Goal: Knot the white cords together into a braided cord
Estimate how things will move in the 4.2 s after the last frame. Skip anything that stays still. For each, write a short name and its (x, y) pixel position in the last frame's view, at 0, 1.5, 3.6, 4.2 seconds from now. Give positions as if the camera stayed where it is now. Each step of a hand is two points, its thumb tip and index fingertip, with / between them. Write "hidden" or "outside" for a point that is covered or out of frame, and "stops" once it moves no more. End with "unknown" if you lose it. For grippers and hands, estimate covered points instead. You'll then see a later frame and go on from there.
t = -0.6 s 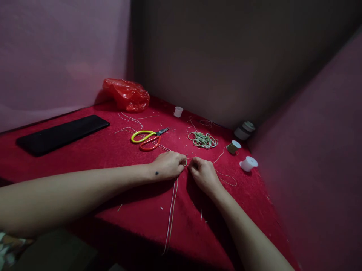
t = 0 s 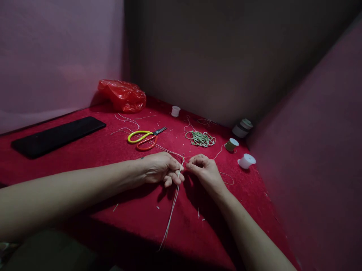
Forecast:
left hand: (183, 170)/(184, 172) (182, 157)/(180, 160) (182, 174)/(173, 173) (180, 164)/(179, 166)
right hand: (188, 165)/(189, 169) (193, 165)/(187, 159) unknown

